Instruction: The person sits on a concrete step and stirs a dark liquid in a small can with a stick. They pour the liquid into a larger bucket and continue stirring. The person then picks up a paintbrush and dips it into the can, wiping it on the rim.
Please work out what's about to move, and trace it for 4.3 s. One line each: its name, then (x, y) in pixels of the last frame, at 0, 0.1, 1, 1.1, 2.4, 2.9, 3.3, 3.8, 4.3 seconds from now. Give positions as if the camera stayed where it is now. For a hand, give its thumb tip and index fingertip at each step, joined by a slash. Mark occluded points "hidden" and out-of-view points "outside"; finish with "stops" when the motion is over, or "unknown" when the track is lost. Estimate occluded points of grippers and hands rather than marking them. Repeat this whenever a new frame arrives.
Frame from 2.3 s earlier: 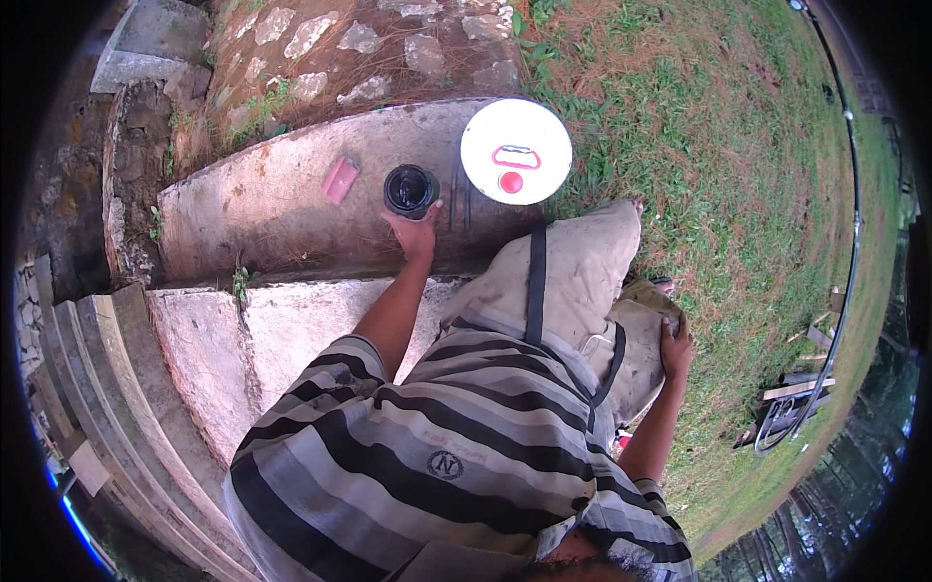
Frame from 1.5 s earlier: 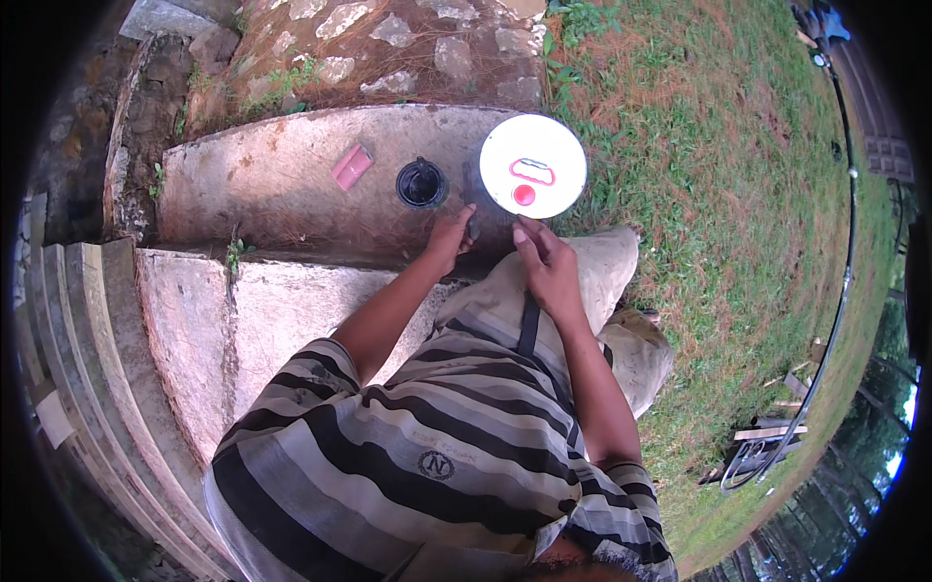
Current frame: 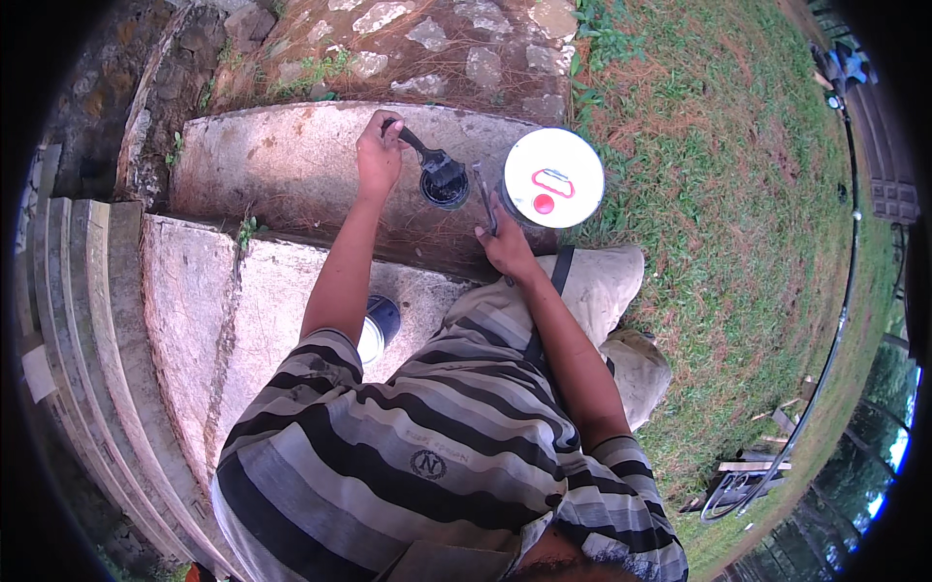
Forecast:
flat stirring stick: (486, 201) (487, 207) (472, 208) (472, 203) (459, 216) (462, 218) (475, 217) (483, 210) (478, 204)
left hand: (400, 122)/(401, 123) (390, 118)/(392, 120) (389, 111)/(394, 116) (389, 107)/(395, 113) (368, 162)/(379, 163) (372, 164)/(382, 166) (380, 168)/(395, 166) (363, 152)/(374, 153) (383, 145)/(388, 143)
right hand: (477, 229)/(496, 191) (478, 235)/(496, 199) (483, 240)/(466, 204) (485, 234)/(483, 195) (450, 230)/(469, 183) (451, 219)/(466, 194) (464, 217)/(472, 200) (473, 219)/(483, 175) (475, 228)/(487, 182)

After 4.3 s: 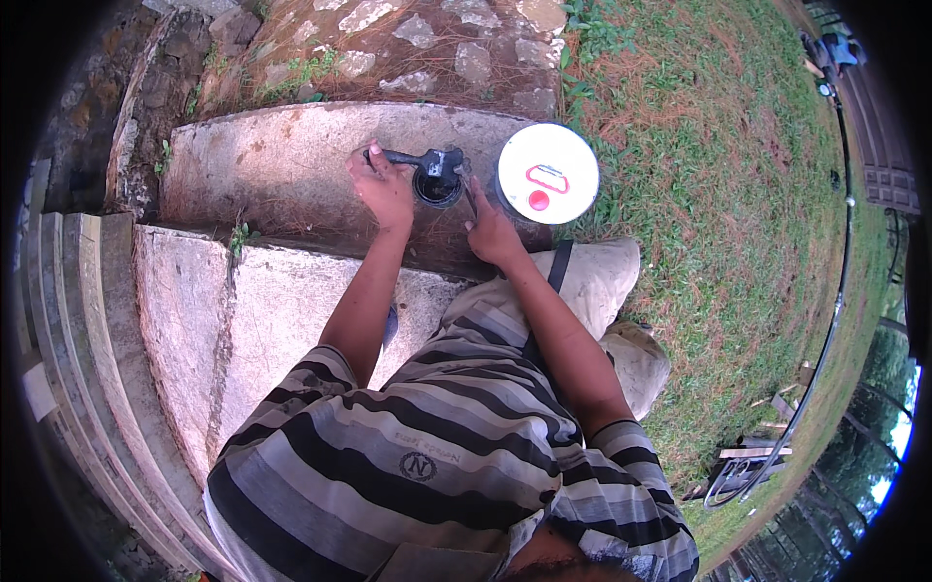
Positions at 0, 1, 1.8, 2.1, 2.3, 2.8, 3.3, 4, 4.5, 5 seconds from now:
small can of dark liquid: (437, 186) (437, 186) (437, 186) (437, 186) (437, 186) (437, 186) (436, 193) (455, 210) stops
black-handled paintbrush: (422, 162) (410, 164) (434, 171) (435, 177) (436, 180) (436, 185) (444, 197) (461, 217) stops
flat stirring stick: (472, 201) (485, 210) (483, 213) (478, 230) (480, 219) (478, 211) hidden hidden hidden hidden
left hand: (374, 145)/(378, 143) (358, 143)/(368, 149) (428, 164)/(426, 161) (430, 174)/(428, 168) (428, 177)/(427, 176) (448, 207)/(445, 195) (406, 177)/(416, 193) (443, 176)/(463, 198) (446, 181)/(463, 202) (448, 186)/(460, 200)
right hand: (469, 226)/(480, 178) (475, 223)/(485, 182) (478, 220)/(490, 185) (482, 231)/(488, 201) (484, 231)/(488, 207) (473, 228)/(478, 196) (447, 220)/(444, 205) (462, 228)/(463, 225) (461, 234)/(463, 234) (457, 236)/(458, 239)

